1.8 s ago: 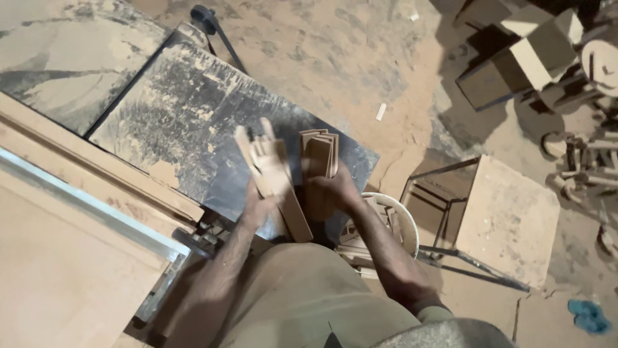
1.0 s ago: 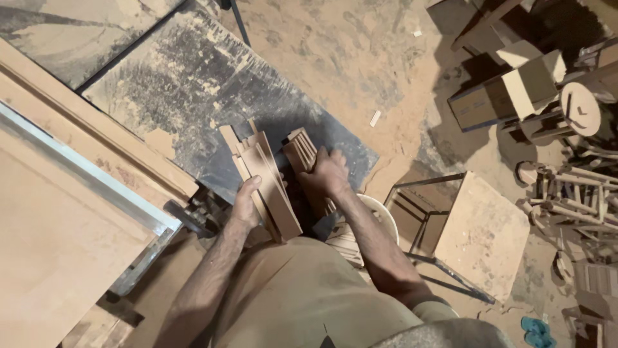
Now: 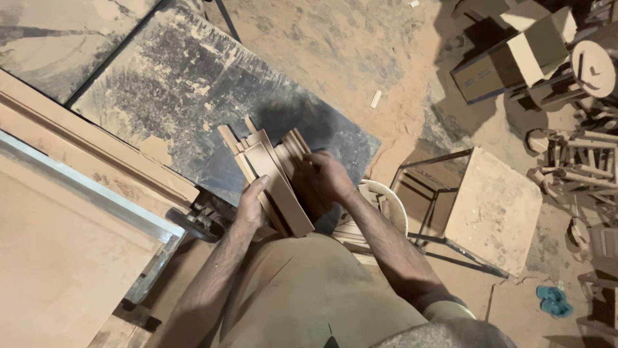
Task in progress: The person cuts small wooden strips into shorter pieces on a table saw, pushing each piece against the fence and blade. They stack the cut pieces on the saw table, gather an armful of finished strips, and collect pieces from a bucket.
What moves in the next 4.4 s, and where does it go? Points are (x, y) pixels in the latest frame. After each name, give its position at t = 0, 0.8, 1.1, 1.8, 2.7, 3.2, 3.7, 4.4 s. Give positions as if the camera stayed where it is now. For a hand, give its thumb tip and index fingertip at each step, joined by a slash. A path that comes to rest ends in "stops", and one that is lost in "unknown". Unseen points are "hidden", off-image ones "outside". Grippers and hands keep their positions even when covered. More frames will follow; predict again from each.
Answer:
bundle of uneven wooden strips: (269, 181) (275, 174) (284, 173) (270, 179) (270, 180) (274, 180) (271, 177) (267, 176)
stack of wooden strips: (304, 171) (331, 171) (324, 178) (319, 176) (336, 160) (318, 168) (313, 166) (311, 172)
left hand: (265, 180)/(269, 172) (282, 172)/(280, 157) (297, 170)/(291, 159) (283, 177)/(281, 162) (279, 177)/(277, 170) (285, 180)/(282, 175) (282, 177)/(268, 164) (284, 179)/(249, 162)
right hand: (303, 174)/(303, 161) (344, 178)/(319, 165) (331, 179)/(317, 173) (333, 174)/(317, 174) (322, 177)/(349, 130) (304, 183)/(332, 135) (301, 185)/(318, 135) (298, 194)/(313, 137)

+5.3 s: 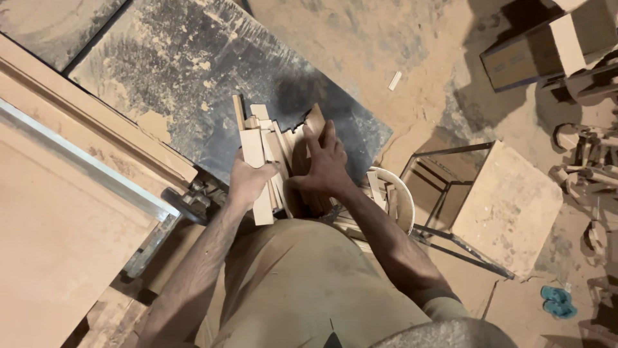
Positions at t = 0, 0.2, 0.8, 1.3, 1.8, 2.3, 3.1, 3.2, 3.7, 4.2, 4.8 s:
bundle of uneven wooden strips: (260, 161) (257, 164) (249, 167) (244, 174) (250, 170) (257, 166) (271, 159) (274, 159) hidden hidden hidden
left hand: (278, 163)/(276, 153) (277, 166)/(274, 152) (266, 168)/(264, 156) (249, 163)/(254, 156) (255, 166)/(262, 165) (256, 165)/(258, 156) (280, 176)/(264, 159) (286, 181)/(272, 168) (210, 89)/(216, 69) (263, 123)/(284, 96) (271, 107)/(288, 76)
right hand: (289, 184)/(307, 126) (288, 185)/(309, 127) (285, 181)/(307, 124) (282, 178)/(308, 122) (282, 179)/(307, 124) (284, 180)/(307, 125) (301, 182)/(320, 125) (309, 181)/(318, 121) (372, 186)/(390, 156) (352, 197)/(371, 163) (337, 196)/(366, 166)

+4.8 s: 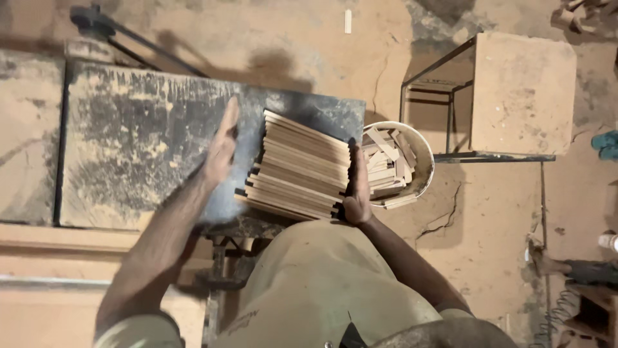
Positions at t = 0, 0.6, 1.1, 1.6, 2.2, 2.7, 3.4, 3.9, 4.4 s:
stack of wooden strips: (301, 167) (300, 170) (304, 152) (315, 147) (311, 128) (323, 125) (340, 131) (332, 149) (318, 142)
flat wooden strip: hidden hidden (274, 167) (264, 192) (170, 246) (152, 248) (68, 242) hidden hidden
left hand: (240, 144)/(239, 102) (239, 192)/(237, 186) (294, 176)/(284, 175) (270, 203)/(252, 190) (182, 247)/(167, 245) (160, 250)/(131, 248) (55, 250)/(25, 246) (26, 222)/outside (299, 162)/(288, 167)
right hand: (345, 189)/(357, 145) (311, 157)/(318, 116) (307, 181)/(317, 112) (305, 182)/(303, 113) (302, 165)/(300, 97) (323, 157)/(314, 95) (340, 170)/(334, 108) (326, 185)/(327, 116) (316, 173)/(307, 106)

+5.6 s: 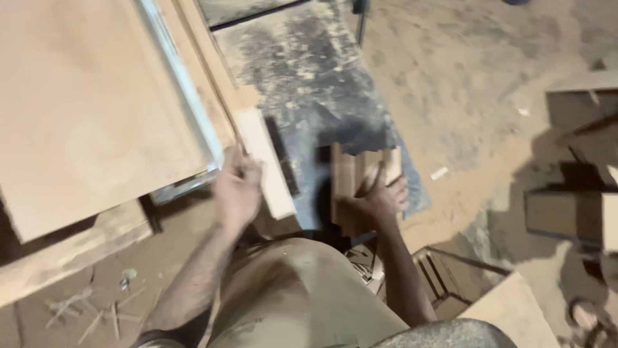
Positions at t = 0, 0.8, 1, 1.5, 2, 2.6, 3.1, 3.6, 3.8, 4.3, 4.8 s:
stack of wooden strips: (365, 186) (379, 187) (380, 189) (387, 200) (363, 200) (358, 184) (359, 178) (369, 184) (372, 186) (379, 196) (358, 193)
flat wooden strip: (265, 162) (215, 130) (209, 117) (178, 54) (158, 21) outside outside hidden hidden hidden hidden
flat wooden strip: hidden hidden hidden hidden hidden (324, 175) (198, 142) (212, 130) (202, 109) (171, 44) (154, 19)
left hand: (257, 161)/(242, 138) (217, 134)/(204, 115) (210, 122)/(198, 103) (173, 44)/(160, 27) (210, 15)/(210, 10) (326, 163)/(324, 161) (194, 127)/(176, 111) (215, 131)/(201, 112) (205, 113)/(193, 94) (171, 47)/(161, 29) outside
right hand: (338, 201)/(388, 163) (358, 205)/(403, 164) (361, 210)/(405, 169) (363, 230)/(409, 184) (339, 220)/(396, 180) (336, 189)/(386, 156) (333, 184)/(379, 151) (343, 195)/(384, 156) (349, 200)/(389, 159) (357, 220)/(399, 173) (335, 211)/(387, 167)

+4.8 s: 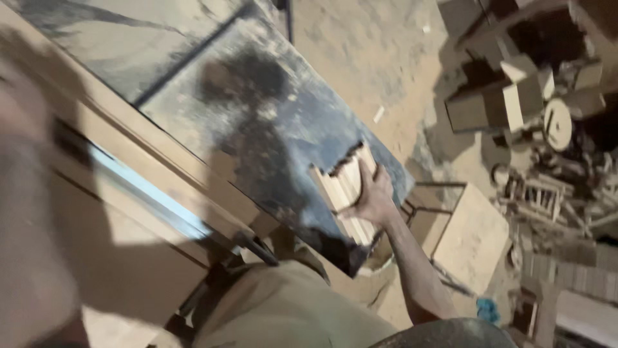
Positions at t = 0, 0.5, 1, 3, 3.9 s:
stack of wooden strips: (350, 193) (352, 186) (346, 179) (354, 195) (349, 181)
flat wooden strip: (55, 118) (12, 102) (12, 102) hidden hidden
flat wooden strip: hidden (325, 193) (246, 231) (18, 102) (18, 102)
left hand: (87, 68)/(60, 50) (324, 181)/(308, 169) (215, 218)/(194, 205) (313, 184)/(303, 184) (165, 211)/(154, 202)
right hand: (337, 219)/(364, 159) (332, 209)/(357, 153) (324, 194)/(350, 141) (334, 208)/(362, 155) (333, 197)/(352, 150)

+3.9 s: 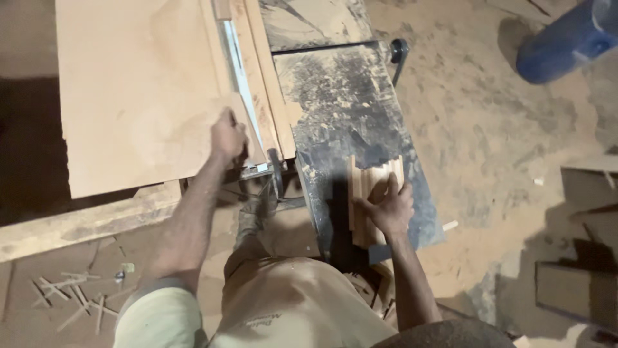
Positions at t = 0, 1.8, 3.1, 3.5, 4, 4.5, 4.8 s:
flat wooden strip: (247, 130) (222, 15) hidden hidden hidden hidden hidden
flat wooden strip: hidden hidden (251, 124) (242, 90) (229, 25) (222, 17) (222, 17)
left hand: (238, 122)/(236, 114) (339, 180)/(339, 179) (255, 127)/(247, 111) (242, 89)/(237, 73) (224, 7)/outside (338, 179)/(332, 178) (344, 194)/(336, 184)
right hand: (355, 202)/(393, 174) (351, 207)/(395, 182) (356, 210)/(392, 180) (360, 226)/(396, 194) (352, 219)/(392, 190) (347, 213)/(388, 182) (346, 214)/(385, 179)

